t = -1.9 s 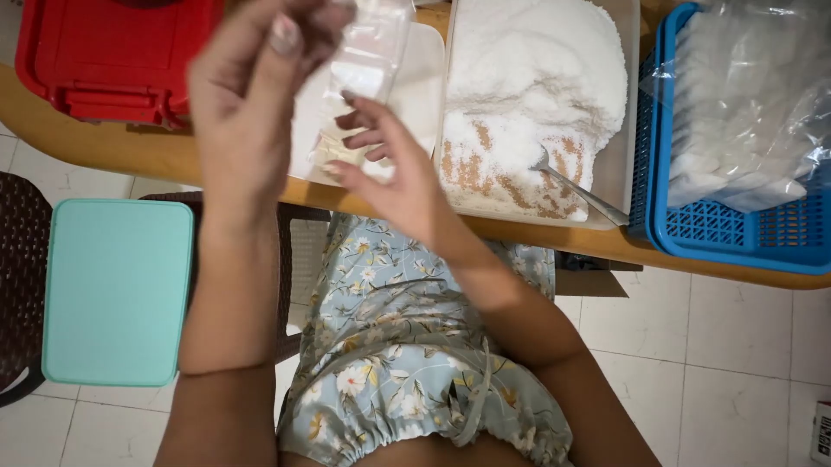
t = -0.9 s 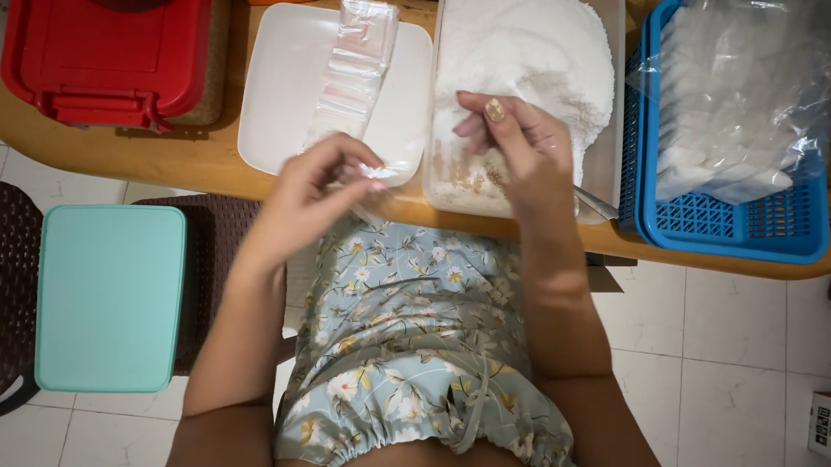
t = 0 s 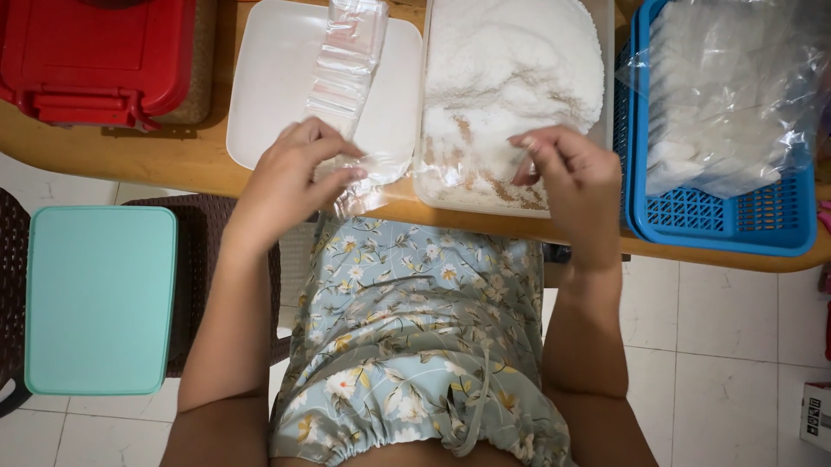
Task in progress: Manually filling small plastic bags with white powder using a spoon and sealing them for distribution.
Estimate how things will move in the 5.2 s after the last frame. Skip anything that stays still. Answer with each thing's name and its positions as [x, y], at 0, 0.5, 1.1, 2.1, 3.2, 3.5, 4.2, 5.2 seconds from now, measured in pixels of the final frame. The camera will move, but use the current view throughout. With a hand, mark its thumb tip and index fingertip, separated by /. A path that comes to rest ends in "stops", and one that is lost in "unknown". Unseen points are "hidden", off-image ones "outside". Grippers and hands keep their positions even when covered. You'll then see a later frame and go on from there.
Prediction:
small clear plastic bag: [422, 169] [456, 210] [458, 210] [480, 201] [466, 203] [455, 210] [460, 230] [458, 235]
left hand: [356, 176]/[359, 160] [466, 227]/[442, 217] [447, 210]/[444, 211] [475, 221]/[481, 222] [444, 192]/[458, 191] [460, 217]/[456, 207] [460, 226]/[460, 222] [448, 239]/[449, 236]
right hand: [529, 138]/[513, 146] [471, 188]/[471, 196] [471, 184]/[476, 208] [478, 184]/[485, 191] [485, 184]/[477, 190] [479, 201]/[472, 194] [484, 216]/[484, 212] [503, 217]/[498, 210]

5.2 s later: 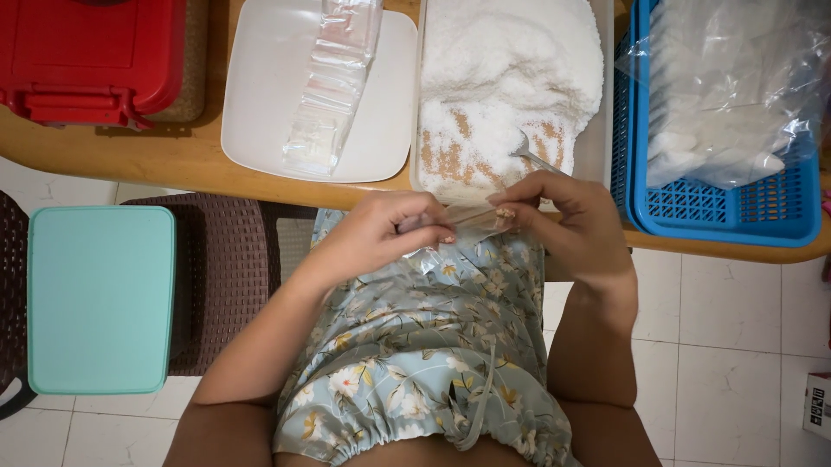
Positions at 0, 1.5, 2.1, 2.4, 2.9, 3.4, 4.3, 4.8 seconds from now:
small clear plastic bag: [457, 230] [457, 143] [444, 156] [441, 148] [444, 149] [441, 147] [444, 135] [440, 140]
left hand: [447, 234]/[447, 231] [478, 157]/[459, 124] [444, 152]/[437, 140] [459, 150]/[430, 129] [452, 127]/[430, 132] [459, 133]/[429, 131] [436, 127]/[439, 111] [428, 136]/[427, 127]
right hand: [502, 211]/[497, 204] [478, 115]/[480, 123] [480, 119]/[464, 121] [461, 133]/[449, 129] [459, 143]/[446, 139] [458, 145]/[451, 145] [450, 146]/[452, 147] [462, 135]/[458, 149]

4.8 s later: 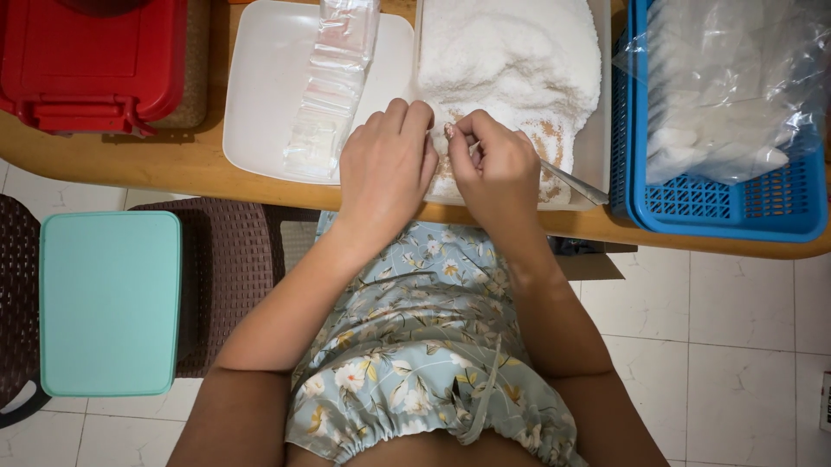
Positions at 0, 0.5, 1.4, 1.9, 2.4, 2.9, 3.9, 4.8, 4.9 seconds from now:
small clear plastic bag: [436, 140] [438, 139] [426, 127] [432, 121] [434, 119] [444, 119] [452, 123] [447, 126] [445, 122]
metal spoon: [561, 175] [561, 175] [560, 156] [557, 156] [549, 160] [551, 143] [551, 154] [547, 132] [538, 125]
left hand: [425, 137]/[423, 128] [430, 135]/[428, 127] [429, 119]/[428, 118] [437, 109]/[436, 110] [443, 109]/[440, 112] [454, 110]/[454, 111] [464, 106]/[458, 112] [459, 108]/[458, 112] [454, 103]/[455, 109]
right hand: [459, 135]/[454, 149] [457, 137]/[455, 150] [561, 165]/[574, 164] [569, 158]/[579, 166] [552, 171]/[558, 171] [546, 155]/[550, 148] [553, 168]/[547, 159] [518, 148]/[525, 120] [538, 132]/[543, 122]

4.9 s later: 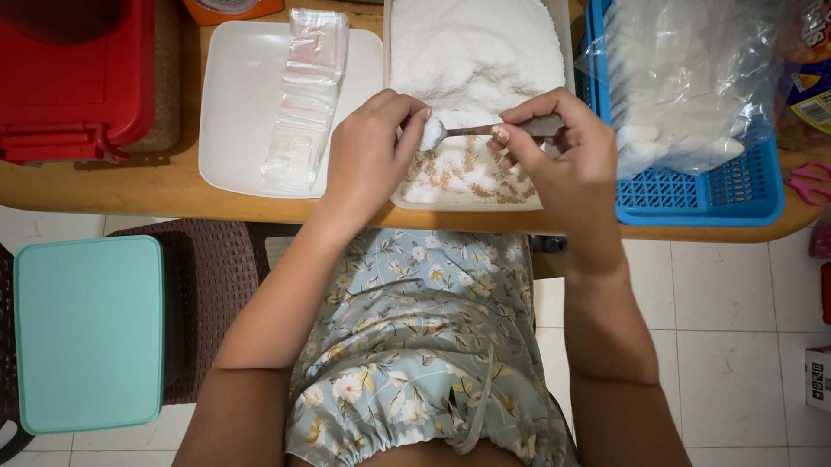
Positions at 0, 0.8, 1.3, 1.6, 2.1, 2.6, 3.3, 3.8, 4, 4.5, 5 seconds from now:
small clear plastic bag: [415, 130] [361, 115] [388, 117] [388, 115] [393, 109] [390, 113] [394, 114] [394, 114] [392, 116] [395, 120] [405, 126]
metal spoon: [483, 130] [405, 113] [471, 113] [540, 137] [483, 158] [480, 142] [512, 147] [513, 138] [520, 144] [483, 151] [471, 143]
left hand: [422, 112]/[425, 117] [364, 81]/[369, 87] [391, 97]/[389, 108] [395, 94]/[391, 105] [398, 88]/[395, 98] [398, 94]/[395, 101] [401, 95]/[400, 101] [400, 98]/[396, 103] [398, 100]/[395, 108] [403, 103]/[401, 109] [412, 106]/[411, 116]
right hand: [503, 135]/[507, 125] [432, 129]/[411, 117] [499, 104]/[486, 100] [570, 126]/[568, 134] [487, 164]/[486, 163] [485, 155]/[480, 147] [519, 157]/[515, 152] [537, 148]/[529, 142] [559, 157]/[549, 152] [524, 164]/[515, 159] [499, 153]/[488, 144]

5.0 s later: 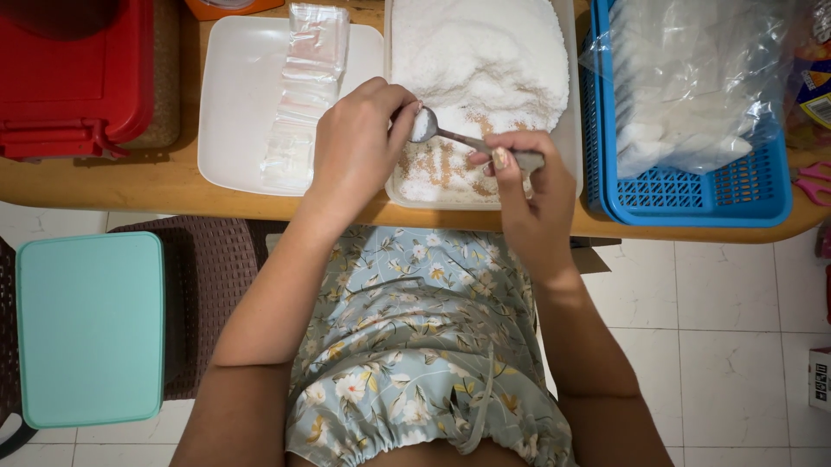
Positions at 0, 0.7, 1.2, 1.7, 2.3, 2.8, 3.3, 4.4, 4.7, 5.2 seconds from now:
small clear plastic bag: [406, 125] [362, 127] [412, 125] [408, 123] [403, 119] [399, 117] [398, 116] [414, 129] stops
metal spoon: [473, 143] [395, 112] [483, 127] [567, 158] [521, 144] [463, 135] [470, 127] [502, 154] [490, 150] [473, 151]
left hand: [413, 104]/[412, 114] [361, 70]/[363, 80] [420, 102]/[417, 111] [414, 105]/[409, 111] [411, 101]/[406, 109] [407, 98]/[404, 107] [406, 98]/[404, 107] [420, 110]/[419, 120] [423, 114]/[420, 125] [424, 106]/[419, 116]
right hand: [501, 153]/[490, 144] [419, 127]/[396, 122] [518, 121]/[499, 121] [595, 151]/[590, 154] [530, 155]/[530, 152] [479, 145]/[475, 143] [494, 132]/[488, 124] [541, 167]/[537, 159] [521, 156]/[512, 150] [500, 163]/[492, 155]

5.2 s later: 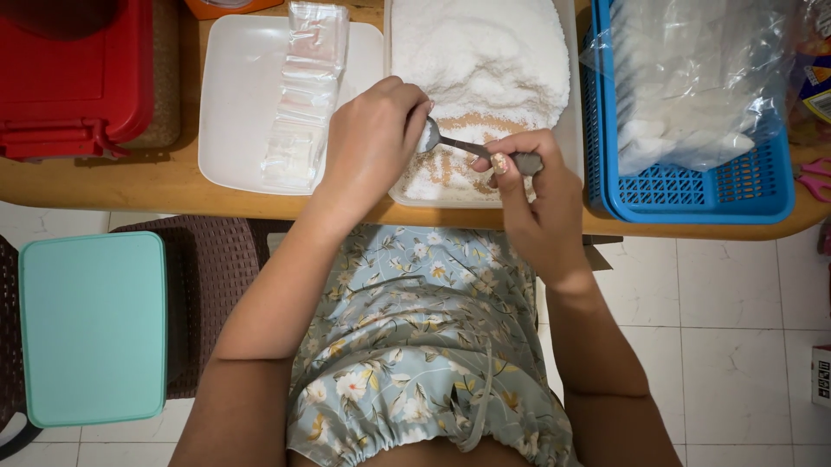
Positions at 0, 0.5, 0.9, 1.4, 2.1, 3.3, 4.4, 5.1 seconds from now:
small clear plastic bag: [418, 126] [418, 126] [380, 113] [387, 114] [410, 116] [395, 114] [401, 119] [403, 117]
metal spoon: [474, 148] [463, 136] [417, 108] [464, 109] [572, 165] [443, 146] [474, 123] [522, 160]
left hand: [424, 103]/[420, 113] [424, 106]/[420, 116] [379, 74]/[385, 78] [397, 86]/[396, 87] [414, 97]/[408, 102] [404, 98]/[396, 103] [412, 104]/[402, 110] [414, 100]/[408, 110]
right hand: [501, 160]/[492, 152] [482, 144]/[476, 134] [447, 129]/[426, 124] [494, 116]/[478, 104] [595, 159]/[590, 159] [439, 153]/[435, 140] [489, 144]/[475, 128] [575, 176]/[570, 171]

